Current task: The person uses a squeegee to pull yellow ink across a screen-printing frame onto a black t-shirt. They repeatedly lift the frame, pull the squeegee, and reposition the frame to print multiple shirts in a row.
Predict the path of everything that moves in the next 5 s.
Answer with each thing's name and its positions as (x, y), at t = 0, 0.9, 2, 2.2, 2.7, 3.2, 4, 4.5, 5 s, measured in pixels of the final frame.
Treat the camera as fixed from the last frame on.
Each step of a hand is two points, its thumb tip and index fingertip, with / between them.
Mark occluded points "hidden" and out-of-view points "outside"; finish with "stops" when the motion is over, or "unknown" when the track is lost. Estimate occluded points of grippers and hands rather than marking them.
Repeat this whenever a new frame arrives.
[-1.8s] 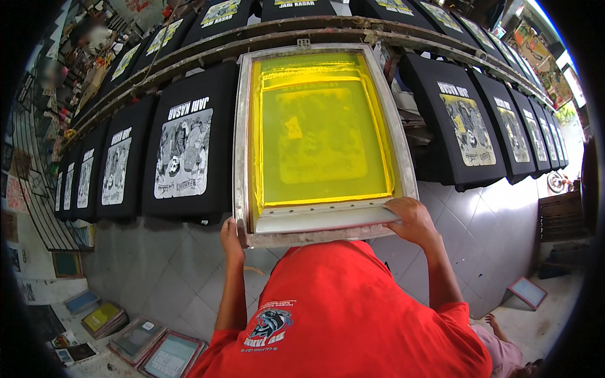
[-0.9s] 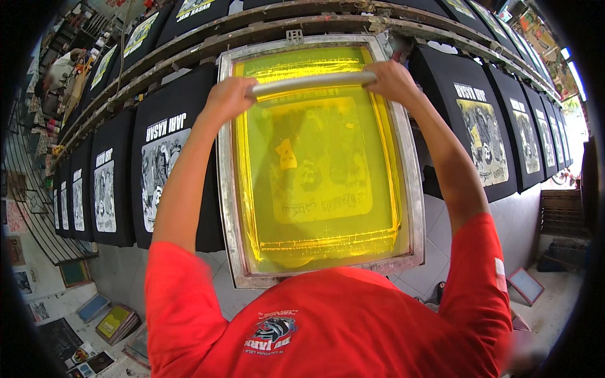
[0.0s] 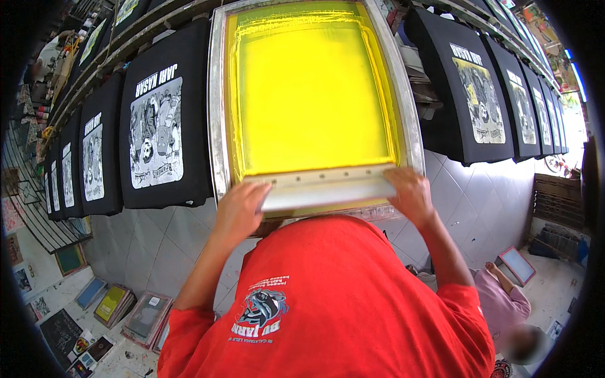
squeegee with aluminium handle: (323, 188) (323, 192) (323, 118) (327, 205) (325, 214) (326, 216) (327, 218) (327, 215) (316, 134)
left hand: (257, 204)/(269, 183) (263, 198)/(268, 186) (243, 134)/(252, 119) (256, 215)/(265, 199) (265, 223)/(268, 211) (264, 223)/(269, 212) (268, 224)/(270, 215) (264, 224)/(268, 210) (252, 151)/(260, 133)
right hand: (387, 188)/(385, 172) (388, 195)/(384, 175) (393, 122)/(391, 108) (394, 205)/(390, 186) (388, 211)/(386, 195) (390, 215)/(386, 199) (388, 218)/(387, 204) (390, 213)/(387, 198) (383, 141)/(376, 119)

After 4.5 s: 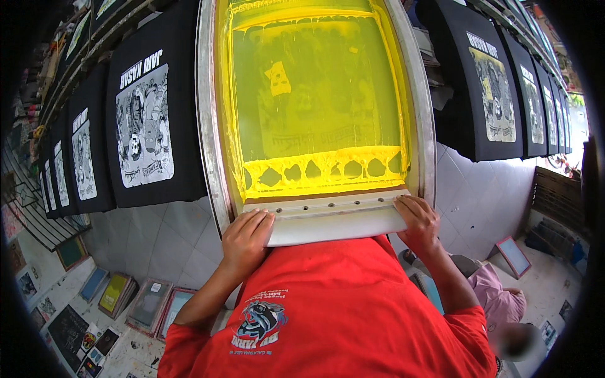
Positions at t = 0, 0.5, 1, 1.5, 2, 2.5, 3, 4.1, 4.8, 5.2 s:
squeegee with aluminium handle: (332, 218) (321, 128) (301, 7) (304, 2) (333, 199) (331, 140) (326, 161) (333, 213) (324, 139) (308, 28)
left hand: (265, 228)/(268, 214) (248, 147)/(257, 127) (237, 26)/(239, 16) (242, 18)/(243, 10) (262, 207)/(270, 191) (252, 164)/(260, 147) (256, 175)/(265, 158) (262, 223)/(270, 207) (251, 151)/(260, 134) (241, 48)/(245, 31)
right hand: (398, 215)/(396, 201) (394, 137)/(388, 113) (366, 14)/(366, 2) (364, 9)/outside (401, 197)/(398, 179) (401, 144)/(399, 127) (396, 166)/(392, 145) (404, 212)/(401, 193) (398, 150)/(391, 124) (368, 31)/(366, 16)

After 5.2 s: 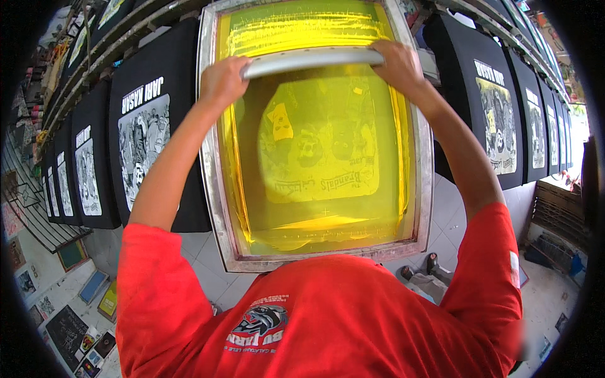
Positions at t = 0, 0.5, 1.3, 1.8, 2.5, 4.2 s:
aluminium screen-printing frame with yellow mesh: (315, 128) (315, 128) (315, 128) (321, 128) (194, 149) (162, 154)
squeegee with aluminium handle: (313, 60) (327, 107) (332, 254) (329, 237) (217, 255) (175, 244)
left hand: (244, 80)/(247, 61) (236, 126)/(243, 108) (278, 266)/(261, 248) (219, 228)/(220, 226) (139, 244)/(143, 240) (122, 229)/(127, 227)
right hand: (374, 64)/(373, 47) (405, 117)/(405, 97) (390, 254)/(405, 235) (438, 203)/(428, 205) (311, 235)/(314, 234) (256, 232)/(262, 230)

